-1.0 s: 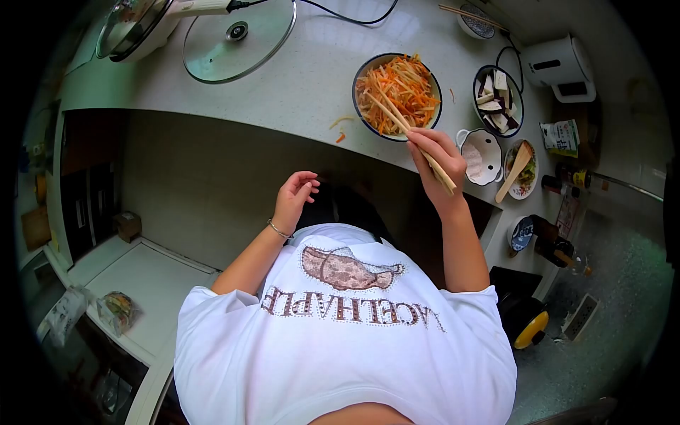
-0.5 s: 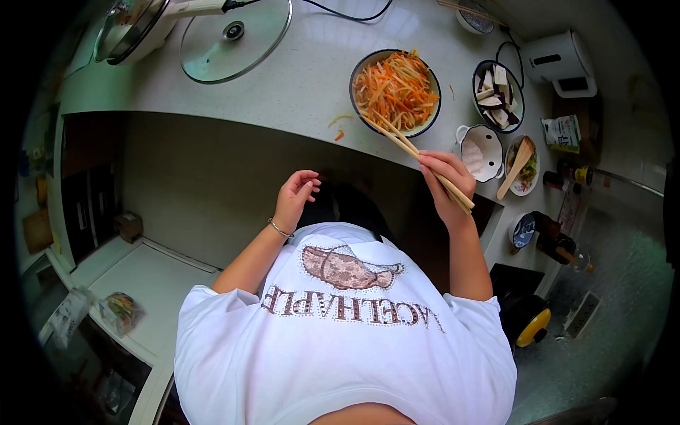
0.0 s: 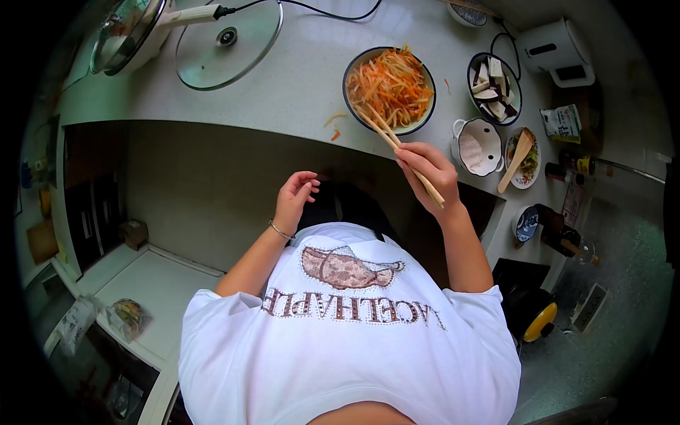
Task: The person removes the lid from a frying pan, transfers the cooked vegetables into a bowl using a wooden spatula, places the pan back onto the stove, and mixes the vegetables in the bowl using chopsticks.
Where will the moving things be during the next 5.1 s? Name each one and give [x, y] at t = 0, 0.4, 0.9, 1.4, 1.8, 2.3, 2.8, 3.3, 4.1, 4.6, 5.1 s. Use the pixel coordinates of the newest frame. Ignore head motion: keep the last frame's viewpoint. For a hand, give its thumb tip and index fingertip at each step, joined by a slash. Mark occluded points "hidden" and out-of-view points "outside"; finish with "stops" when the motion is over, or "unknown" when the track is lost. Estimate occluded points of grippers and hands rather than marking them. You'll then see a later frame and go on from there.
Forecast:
blue-rimmed bowl of shredded vegetables: [389, 90] [389, 90] [389, 90] [398, 91] [399, 91] [394, 93] [394, 95] [392, 94] [385, 87] [376, 63] [383, 55]
pair of long wooden chopsticks: [399, 152] [407, 147] [443, 109] [434, 87] [447, 94] [438, 89] [453, 83] [414, 90] [457, 130] [448, 120] [447, 96]
left hand: [309, 183]/[315, 175] [310, 104]/[321, 100] [350, 78]/[356, 84] [357, 75]/[358, 81] [355, 76]/[356, 81] [351, 75]/[351, 82] [349, 74]/[351, 82] [349, 76]/[350, 82] [342, 65]/[343, 74] [332, 60]/[333, 67] [347, 73]/[351, 77]
right hand: [403, 161]/[402, 154] [408, 152]/[407, 143] [450, 111]/[449, 103] [435, 86]/[435, 82] [449, 91]/[449, 86] [444, 84]/[440, 82] [458, 78]/[455, 76] [416, 88]/[413, 83] [464, 132]/[463, 126] [450, 124]/[450, 117] [453, 96]/[452, 91]

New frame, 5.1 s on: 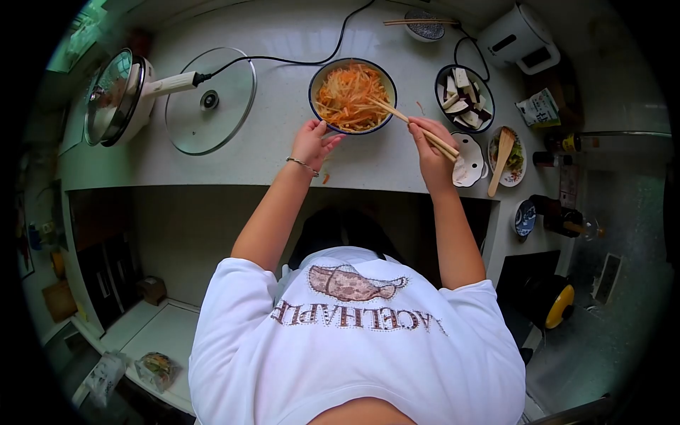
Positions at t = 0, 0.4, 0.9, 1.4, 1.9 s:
blue-rimmed bowl of shredded vegetables: [353, 96] [360, 87] [364, 76] [356, 72] [354, 73]
pair of long wooden chopsticks: [414, 126] [424, 135] [428, 117] [420, 91] [403, 91]
left hand: [323, 121]/[327, 123] [337, 115]/[341, 118] [349, 106]/[353, 110] [342, 103]/[346, 106] [336, 101]/[340, 103]
right hand: [419, 125]/[418, 120] [426, 134]/[426, 130] [429, 115]/[429, 111] [423, 82]/[421, 82] [407, 84]/[405, 83]

